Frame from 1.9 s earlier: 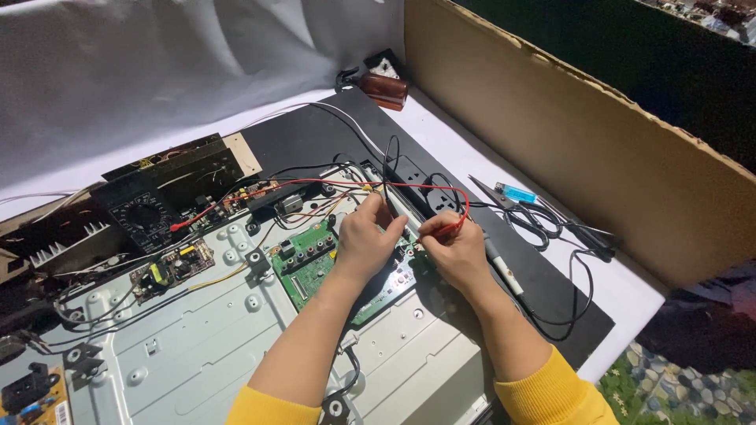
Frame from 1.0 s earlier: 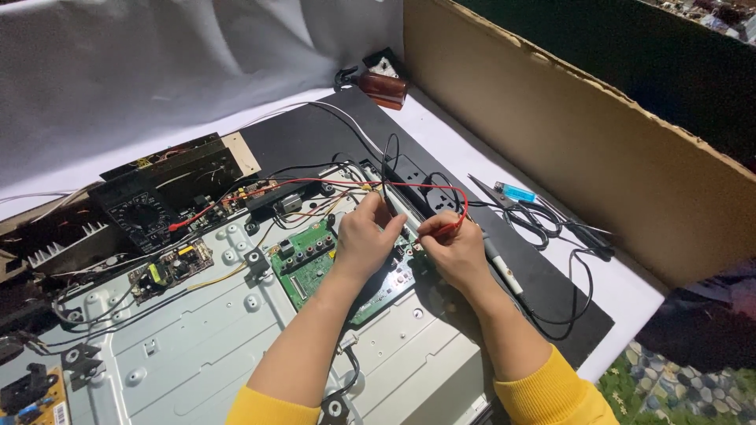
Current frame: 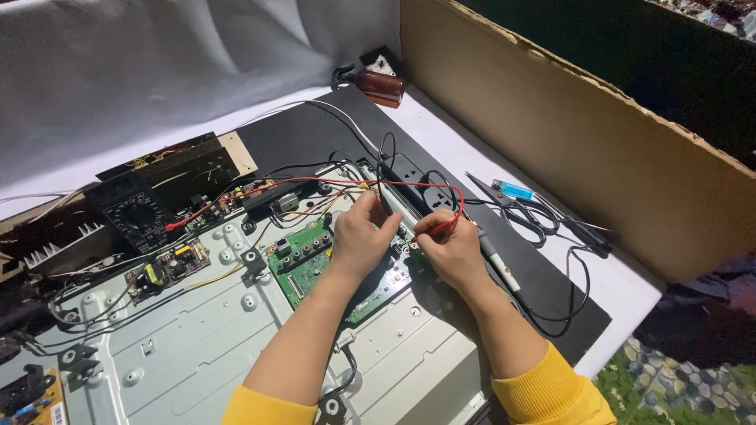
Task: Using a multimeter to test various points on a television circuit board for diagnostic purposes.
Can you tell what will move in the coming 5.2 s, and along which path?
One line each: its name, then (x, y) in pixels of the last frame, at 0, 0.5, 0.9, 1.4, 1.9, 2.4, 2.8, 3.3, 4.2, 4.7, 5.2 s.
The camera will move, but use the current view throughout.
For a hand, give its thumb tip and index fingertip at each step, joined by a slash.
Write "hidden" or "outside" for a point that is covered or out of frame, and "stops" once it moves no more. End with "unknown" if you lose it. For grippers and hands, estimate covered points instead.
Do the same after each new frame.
red multimeter probe: (441, 228) (440, 229) (440, 230) (447, 229) (442, 229) (441, 229) (444, 227) (446, 213) (438, 222) stops
black multimeter probe: (383, 204) (387, 206) (386, 206) (375, 199) (384, 205) (385, 205) (385, 204) (388, 206) (413, 208) stops
left hand: (400, 217)/(385, 216) (402, 217)/(388, 217) (404, 216)/(388, 217) (394, 210)/(378, 212) (402, 216)/(386, 218) (403, 216)/(386, 217) (402, 216)/(386, 217) (402, 219)/(386, 219) outside unknown

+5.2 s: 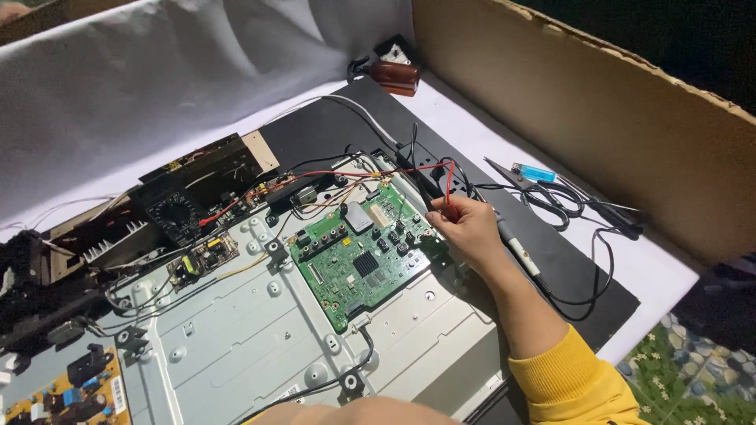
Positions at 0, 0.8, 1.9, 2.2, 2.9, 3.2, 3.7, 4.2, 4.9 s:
red multimeter probe: (450, 210) (450, 219) (464, 206) stops
black multimeter probe: (424, 197) (421, 200) (399, 211) stops
left hand: outside (435, 214)/(429, 205) (422, 229)/(416, 224) stops
right hand: (431, 213)/(430, 206) (426, 224)/(425, 220) (439, 215)/(449, 206) (440, 211)/(448, 204) (437, 213)/(445, 206) (436, 215)/(444, 209) (438, 213)/(442, 215) stops

